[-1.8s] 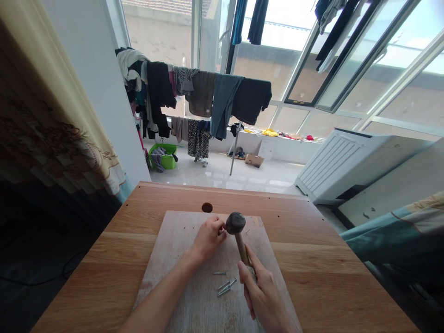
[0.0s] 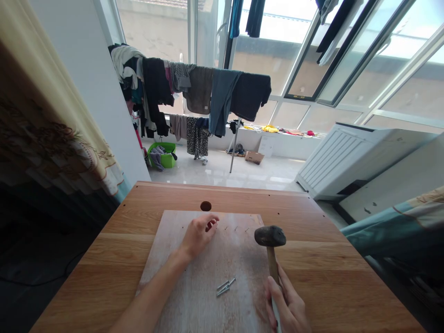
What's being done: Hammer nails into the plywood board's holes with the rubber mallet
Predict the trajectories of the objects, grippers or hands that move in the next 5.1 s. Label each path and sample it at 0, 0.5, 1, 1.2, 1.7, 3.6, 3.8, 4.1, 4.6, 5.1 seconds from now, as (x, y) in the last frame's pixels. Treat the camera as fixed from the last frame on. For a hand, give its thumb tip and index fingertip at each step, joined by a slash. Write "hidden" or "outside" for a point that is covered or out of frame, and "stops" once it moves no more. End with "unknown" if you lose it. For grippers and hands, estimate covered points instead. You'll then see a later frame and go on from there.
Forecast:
rubber mallet: (272, 260) (271, 261) (272, 262) (259, 257) (230, 243) (266, 259) (265, 259) (265, 259) (225, 243) (220, 245)
steel nail: hidden hidden hidden hidden hidden (207, 215) (207, 222) (207, 225) stops
left hand: (215, 225)/(218, 224) (213, 229)/(218, 230) (214, 229)/(219, 226) (214, 229)/(218, 226) (212, 231)/(219, 219) (207, 221)/(209, 219) (206, 223)/(207, 223) (206, 227)/(208, 227) (204, 229)/(209, 222) (202, 230)/(208, 222)
right hand: (267, 272)/(261, 267) (268, 275)/(263, 266) (268, 277)/(264, 264) (256, 274)/(255, 257) (227, 255)/(229, 240) (263, 276)/(258, 262) unknown

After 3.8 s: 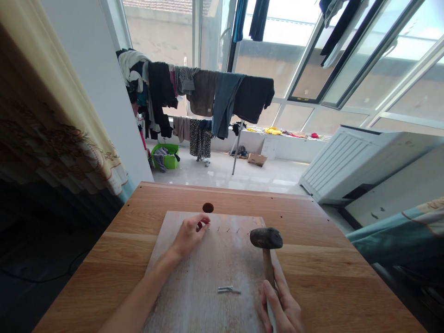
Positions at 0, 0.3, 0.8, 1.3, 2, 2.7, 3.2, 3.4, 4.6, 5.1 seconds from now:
rubber mallet: (268, 263) (267, 263) (226, 245) (222, 247) (264, 261) (263, 260) (262, 259) (244, 255) (251, 260) (253, 263)
steel nail: hidden hidden hidden hidden hidden (198, 219) (201, 226) stops
left hand: (208, 224)/(209, 225) (207, 229)/(210, 228) (206, 230)/(211, 224) (204, 232)/(210, 223) (244, 306)/(242, 298) (199, 223)/(200, 223) (200, 229)/(203, 229) (199, 231)/(204, 222) (211, 253)/(213, 254) (240, 307)/(235, 303)

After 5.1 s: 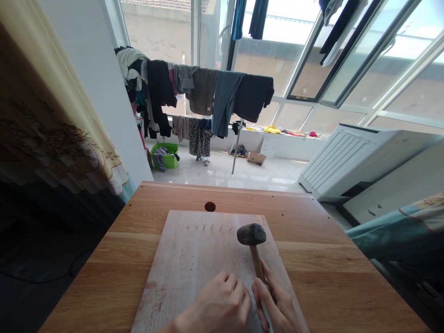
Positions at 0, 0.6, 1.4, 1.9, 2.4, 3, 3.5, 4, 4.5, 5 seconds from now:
rubber mallet: (257, 260) (256, 260) (256, 261) (249, 261) (209, 243) (212, 245) (254, 248) (250, 253) (242, 255) (232, 252)
steel nail: hidden (229, 288) (229, 288) (229, 288) hidden hidden hidden hidden (186, 223) (188, 224)
left hand: (245, 303)/(240, 300) (201, 232)/(206, 233) (195, 224)/(196, 226) (196, 226)/(197, 222) (192, 228)/(197, 218) (193, 229)/(197, 217) (230, 290)/(233, 284) (216, 273)/(219, 278) (185, 223)/(188, 223) (186, 226)/(190, 226)
right hand: (257, 277)/(253, 262) (256, 275)/(254, 261) (256, 277)/(254, 260) (249, 278)/(248, 261) (205, 255)/(205, 236) (209, 258)/(209, 240) (252, 262)/(248, 249) (249, 268)/(247, 251) (241, 271)/(238, 253) (230, 267)/(230, 251)

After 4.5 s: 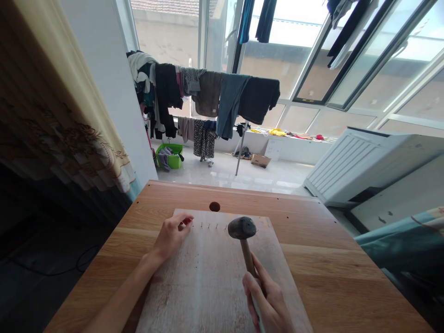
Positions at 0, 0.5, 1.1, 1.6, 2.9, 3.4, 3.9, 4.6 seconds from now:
rubber mallet: (248, 255) (237, 252) (207, 239) (205, 240) hidden (253, 268) stops
plywood board: (220, 272) (220, 272) (220, 272) (220, 272) (220, 272) (251, 271) (277, 270) (331, 273)
right hand: (247, 270)/(243, 253) (236, 266)/(234, 250) (204, 248)/(204, 231) (203, 251)/(201, 234) unknown

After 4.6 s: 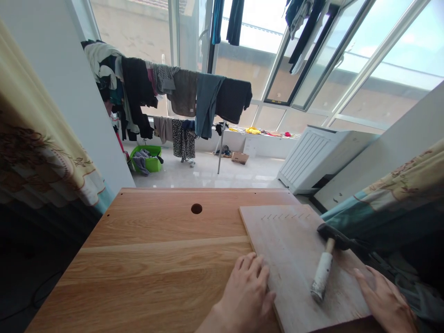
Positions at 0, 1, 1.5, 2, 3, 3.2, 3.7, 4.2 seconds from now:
plywood board: (300, 254) (265, 264) (238, 264) (207, 264) (206, 267) stops
steel nail: (306, 216) (306, 216) (306, 216) (306, 216) (231, 214) hidden hidden hidden
steel nail: (299, 216) (299, 216) (299, 216) (299, 216) (299, 216) (224, 217) hidden hidden
steel nail: (293, 216) (293, 216) (293, 216) (293, 216) (293, 216) (293, 216) (215, 218) hidden
steel nail: (286, 216) (286, 216) (286, 216) (286, 216) (286, 216) (286, 216) (286, 216) (206, 217)
steel nail: (262, 218) (262, 218) (262, 218) (262, 218) (181, 216) (183, 215) (186, 203) hidden
left hand: (279, 297)/(271, 272) (221, 307)/(229, 293) unknown

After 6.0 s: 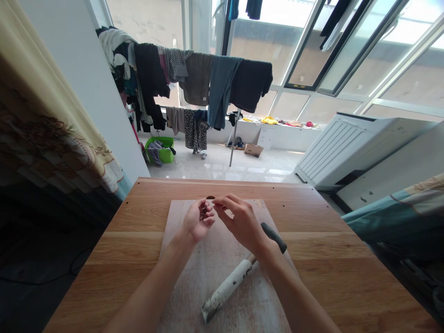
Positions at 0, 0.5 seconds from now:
right hand: (216, 207)/(210, 207) (249, 236)/(243, 236)

